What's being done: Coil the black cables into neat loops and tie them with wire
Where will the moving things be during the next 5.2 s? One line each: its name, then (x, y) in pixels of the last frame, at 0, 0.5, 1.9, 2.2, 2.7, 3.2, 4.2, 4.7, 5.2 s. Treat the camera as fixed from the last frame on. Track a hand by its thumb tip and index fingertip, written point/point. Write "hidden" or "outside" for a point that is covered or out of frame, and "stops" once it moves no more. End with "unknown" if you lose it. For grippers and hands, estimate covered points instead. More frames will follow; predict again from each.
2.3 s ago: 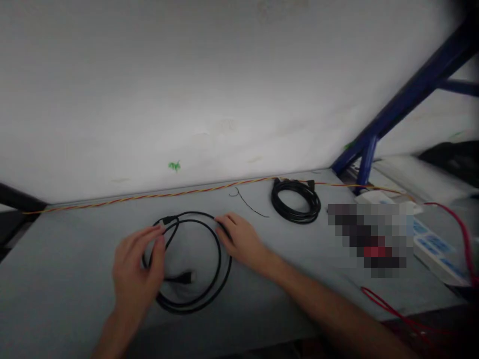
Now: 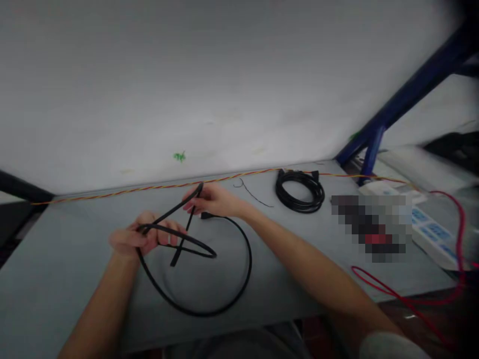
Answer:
black HDMI cable: (195, 249) (199, 237) (207, 237) (209, 236) (203, 239) (192, 246) (178, 237) (190, 267) (185, 267)
left hand: (144, 242)/(148, 246) (163, 201)/(167, 197) (188, 218)/(195, 210) (187, 208)/(189, 204) (191, 208)/(188, 198) (163, 226)/(165, 219) (190, 276)/(189, 267) (215, 294)/(219, 266) (177, 315)/(194, 301)
right hand: (189, 202)/(183, 199) (202, 201)/(201, 200) (223, 212)/(221, 212) (243, 199)/(241, 192) (218, 207)/(210, 195) (207, 281)/(209, 272) (240, 252)/(232, 250) (229, 257)/(228, 251) (223, 219)/(225, 217)

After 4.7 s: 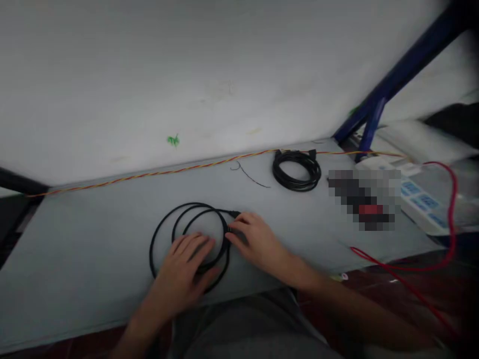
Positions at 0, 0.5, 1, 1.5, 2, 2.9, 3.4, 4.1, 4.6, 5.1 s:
black HDMI cable: (190, 247) (185, 248) (208, 243) (226, 249) (226, 250) (229, 246) (230, 246) (225, 247) (223, 235) (218, 234)
left hand: (215, 269)/(217, 245) (181, 289)/(195, 276) (234, 275)/(236, 275) (232, 284)/(228, 292) (224, 267)/(229, 263) (205, 239)/(209, 230) (209, 236)/(222, 211) (220, 208)/(219, 205) (205, 203)/(201, 204) (203, 210)/(213, 200)
right hand: (227, 236)/(226, 231) (220, 201)/(222, 200) (225, 268)/(226, 264) (239, 285)/(249, 282) (245, 290)/(250, 285) (242, 219)/(242, 211) (239, 211)/(239, 212) (218, 201)/(214, 203) (243, 197)/(231, 193) (235, 204)/(231, 195)

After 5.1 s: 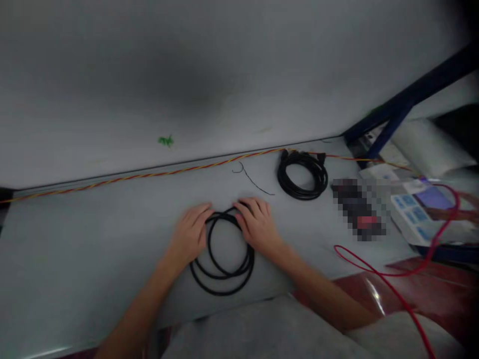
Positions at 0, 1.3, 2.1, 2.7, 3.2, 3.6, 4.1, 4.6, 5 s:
black HDMI cable: (222, 250) (234, 266) (234, 268) (232, 265) (229, 264) (227, 263) (224, 264) (226, 271) (228, 272)
left hand: (204, 224)/(215, 212) (214, 259)/(224, 246) (219, 310)/(218, 305) (217, 288)/(210, 304) (206, 277)/(215, 257) (216, 238)/(214, 219) (204, 233)/(201, 232) (202, 257)/(216, 243) (209, 278)/(219, 254)
right hand: (238, 216)/(233, 205) (248, 223)/(238, 220) (255, 306)/(258, 296) (251, 315)/(259, 290) (253, 261)/(240, 255) (241, 230)/(225, 222) (236, 228)/(232, 223) (256, 248)/(237, 238) (245, 252)/(233, 239)

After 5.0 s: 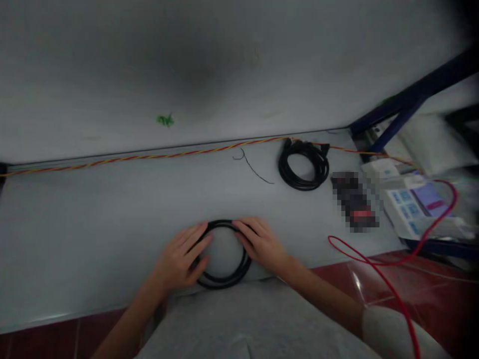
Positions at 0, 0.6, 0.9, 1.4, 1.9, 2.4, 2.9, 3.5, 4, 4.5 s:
black HDMI cable: (222, 253) (222, 256) (222, 258) (221, 247) (213, 219) (202, 221) (207, 220) (214, 222) (219, 221) (217, 226)
left hand: (203, 258)/(214, 236) (199, 277)/(202, 251) (199, 283)/(200, 258) (197, 272)/(200, 256) (207, 255)/(204, 239) (209, 249)/(222, 243) (225, 236)/(227, 230) (211, 252)/(219, 241) (229, 251)/(229, 247) (202, 252)/(200, 238)
right hand: (240, 236)/(229, 223) (241, 239)/(234, 231) (250, 254)/(239, 234) (247, 258)/(248, 231) (230, 232)/(229, 211) (218, 206)/(201, 196) (234, 228)/(229, 218) (238, 218)/(231, 209) (232, 239)/(223, 232) (241, 247)/(226, 249)

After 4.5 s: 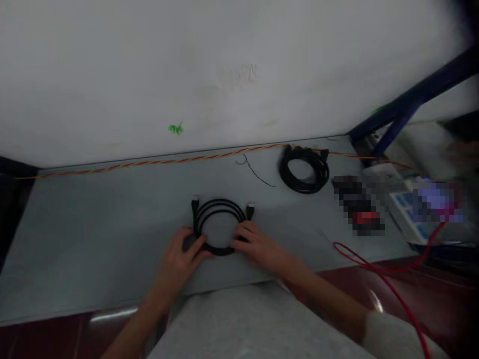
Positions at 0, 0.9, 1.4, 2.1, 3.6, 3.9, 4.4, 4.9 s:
black HDMI cable: (221, 226) (221, 226) (221, 224) (223, 229) (228, 232) (229, 232) (229, 236) (230, 237)
left hand: (207, 250)/(205, 237) (207, 226)/(203, 212) (208, 213)/(213, 208) (213, 215)/(214, 206) (231, 214)/(233, 205) (234, 216)/(242, 210) (240, 222)/(250, 219) (239, 229)/(256, 225)
right hand: (244, 247)/(230, 248) (233, 250)/(224, 247) (239, 227)/(233, 212) (237, 214)/(231, 202) (227, 264)/(233, 259) (228, 261)/(231, 259) (231, 258)/(233, 257) (260, 228)/(266, 217)

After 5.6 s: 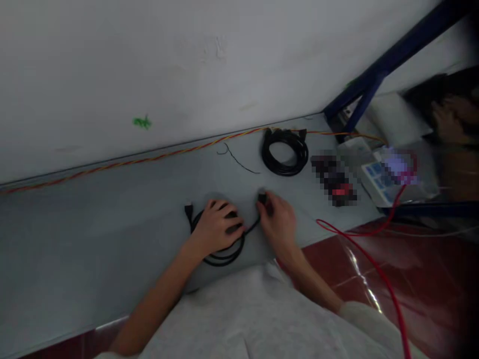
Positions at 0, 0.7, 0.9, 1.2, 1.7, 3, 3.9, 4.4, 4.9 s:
left hand: (244, 227)/(243, 225) (241, 219)/(242, 210) (233, 208)/(238, 205) (219, 244)/(229, 235) (207, 255)/(217, 252) (197, 234)/(197, 222) (202, 219)/(202, 221) (211, 215)/(213, 208) (221, 214)/(223, 209)
right hand: (259, 202)/(263, 193) (249, 238)/(248, 223) (231, 268)/(223, 254) (234, 253)/(221, 253) (232, 257)/(221, 256) (218, 216)/(202, 211) (213, 219)/(203, 216) (221, 214)/(210, 195) (227, 200)/(226, 187)

